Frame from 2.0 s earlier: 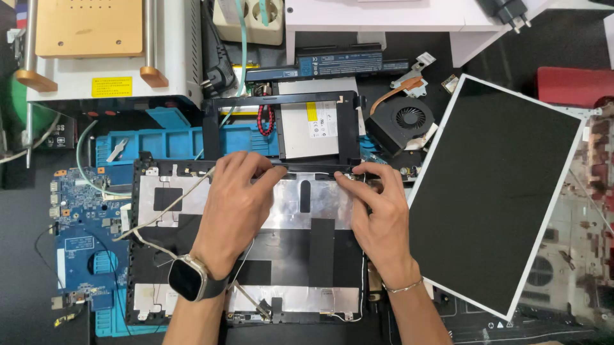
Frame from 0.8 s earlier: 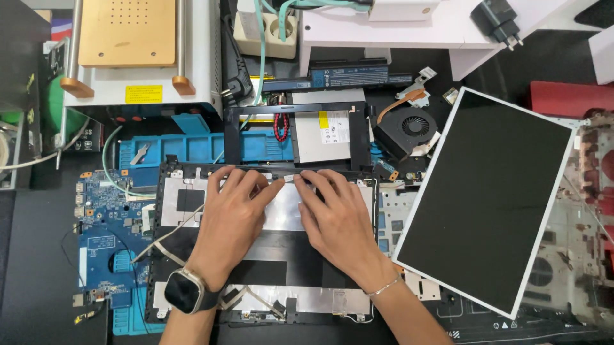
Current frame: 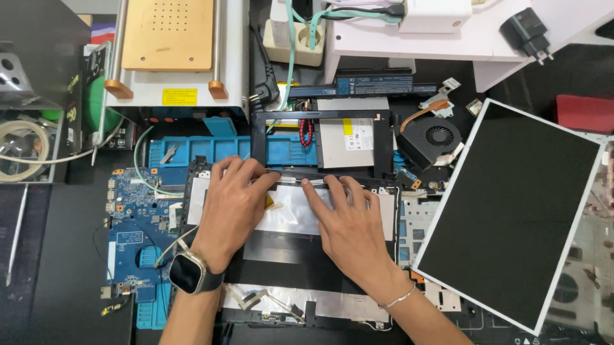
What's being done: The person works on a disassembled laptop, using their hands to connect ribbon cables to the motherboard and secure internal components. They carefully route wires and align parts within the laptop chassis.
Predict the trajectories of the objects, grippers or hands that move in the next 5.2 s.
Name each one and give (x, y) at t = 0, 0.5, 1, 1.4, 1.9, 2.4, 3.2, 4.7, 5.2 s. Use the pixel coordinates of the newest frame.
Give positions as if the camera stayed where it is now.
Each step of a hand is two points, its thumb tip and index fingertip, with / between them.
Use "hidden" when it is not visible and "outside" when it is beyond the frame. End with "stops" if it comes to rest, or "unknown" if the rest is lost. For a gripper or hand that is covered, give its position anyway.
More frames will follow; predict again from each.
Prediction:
thin white antenna wire: (290, 180) (261, 177) (255, 174) stops
gray display ribbon cable with yellow tab: (179, 240) (179, 240) (179, 240) (179, 240) (179, 240) (179, 240) (179, 240) (208, 265) (189, 232)
left hand: (261, 194)/(275, 177) (225, 179)/(231, 172) (220, 188)/(233, 171) (218, 184)/(226, 174) (217, 185)/(224, 171) (217, 185)/(222, 171) (219, 177)/(226, 165) (215, 185)/(223, 172) (188, 181)/(190, 179)
right hand: (322, 220)/(307, 181) (315, 217)/(309, 180) (306, 217)/(298, 177) (283, 210)/(262, 177) (283, 210)/(263, 179) (285, 211)/(264, 177) (290, 213)/(258, 186) (285, 212)/(255, 176) (287, 212)/(254, 179)

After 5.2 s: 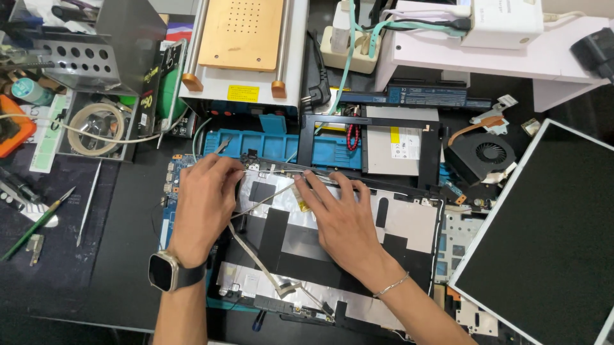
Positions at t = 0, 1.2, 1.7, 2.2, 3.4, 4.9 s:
gray display ribbon cable with yellow tab: (230, 220) (228, 223) (246, 250) (238, 243) (237, 245) (244, 247)
left hand: (239, 173)/(240, 171) (225, 171)/(219, 172) (263, 180)/(261, 177) (255, 175)/(262, 166) (257, 173)/(262, 166) (250, 177)/(259, 165)
right hand: (324, 213)/(299, 177) (321, 211)/(295, 178) (320, 211)/(294, 181) (321, 212)/(295, 183) (314, 232)/(305, 206) (315, 229)/(304, 194)

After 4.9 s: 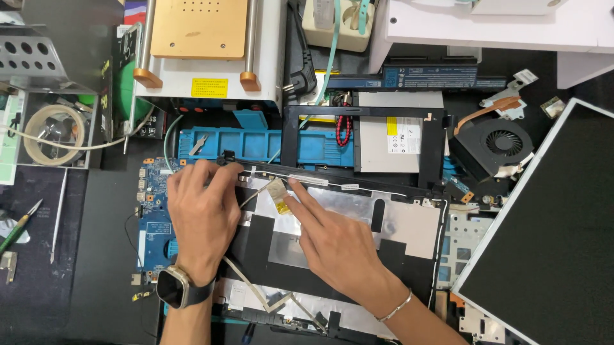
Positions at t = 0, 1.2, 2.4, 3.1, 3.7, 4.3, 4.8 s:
right hand: (305, 234)/(290, 197) (309, 236)/(279, 206) (299, 228)/(282, 176) (298, 225)/(287, 180) (301, 217)/(291, 176) (299, 216)/(293, 179) (295, 222)/(286, 179)

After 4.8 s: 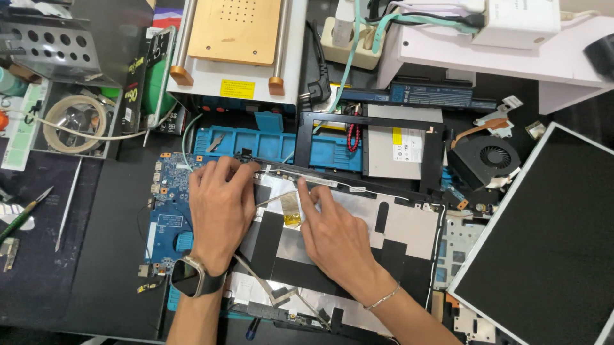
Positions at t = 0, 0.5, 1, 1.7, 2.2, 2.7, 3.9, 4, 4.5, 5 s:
black laptop lid with silver foil lining: (324, 246) (322, 249) (323, 250) (322, 257) (320, 268) (333, 266) (366, 279) (368, 278) (374, 281) (372, 281)
thin white antenna wire: (295, 174) (293, 176) (298, 177) (297, 177) (297, 188) (313, 185) (338, 196) (340, 193) (295, 215) (290, 208)
left hand: (249, 179)/(256, 167) (246, 179)/(253, 167) (246, 175)/(252, 161) (252, 176)/(254, 165) (249, 181)/(250, 176) (256, 171)/(257, 165) (291, 194)/(289, 186) (304, 193)/(305, 180) (356, 219)/(367, 206) (347, 219)/(367, 200)
right hand: (306, 222)/(301, 181) (311, 217)/(307, 178) (312, 222)/(313, 182) (342, 207)/(351, 183) (345, 201)/(355, 191) (358, 200)/(367, 187) (397, 212)/(400, 196) (395, 212)/(398, 201) (394, 214)/(398, 209) (394, 211)/(398, 208)

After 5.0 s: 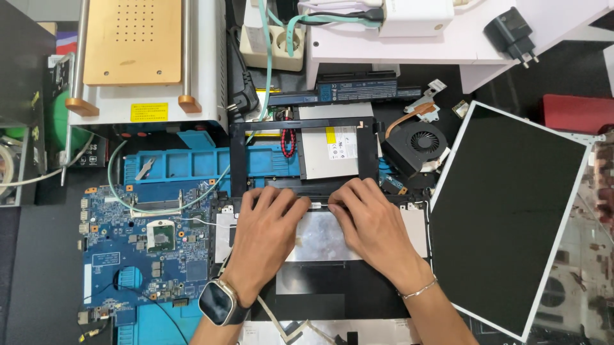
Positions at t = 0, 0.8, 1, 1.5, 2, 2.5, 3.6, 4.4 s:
thin white antenna wire: (225, 225) (285, 206) (281, 206) (276, 208) (278, 209) (266, 215) (255, 217) (240, 220)
gray display ribbon cable with yellow tab: (260, 300) (260, 300) (260, 300) (260, 300) (260, 300) (260, 300) (260, 300) outside
left hand: (290, 225)/(306, 202) (271, 217)/(282, 198) (262, 224)/(273, 203) (254, 224)/(265, 208) (256, 224)/(266, 212) (226, 242)/(241, 223) (213, 243)/(220, 217) (205, 231)/(209, 224)
right hand: (334, 209)/(337, 205) (326, 225)/(312, 207) (325, 226)/(307, 207) (312, 224)/(305, 207) (318, 233)/(284, 209) (286, 249)/(278, 213) (262, 256)/(260, 217) (265, 262)/(231, 234)

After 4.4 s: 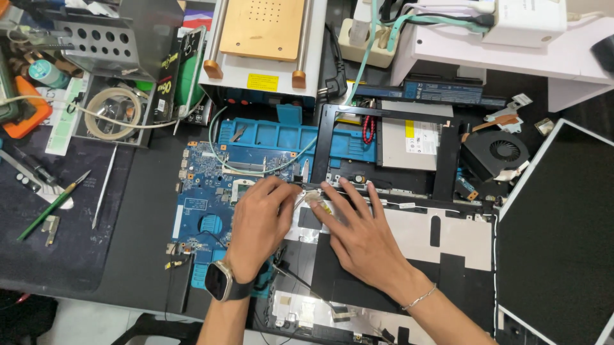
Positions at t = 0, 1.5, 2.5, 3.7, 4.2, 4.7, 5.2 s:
left hand: (291, 195)/(296, 190) (276, 193)/(281, 182) (272, 201)/(279, 188) (299, 186)/(286, 189) (274, 186)/(270, 187) (276, 181)/(271, 184) (274, 186)/(270, 188)
right hand: (334, 236)/(312, 203) (315, 243)/(309, 206) (316, 239)/(310, 204) (317, 243)/(311, 205) (316, 241)/(308, 205) (316, 241)/(308, 204) (309, 240)/(299, 186)

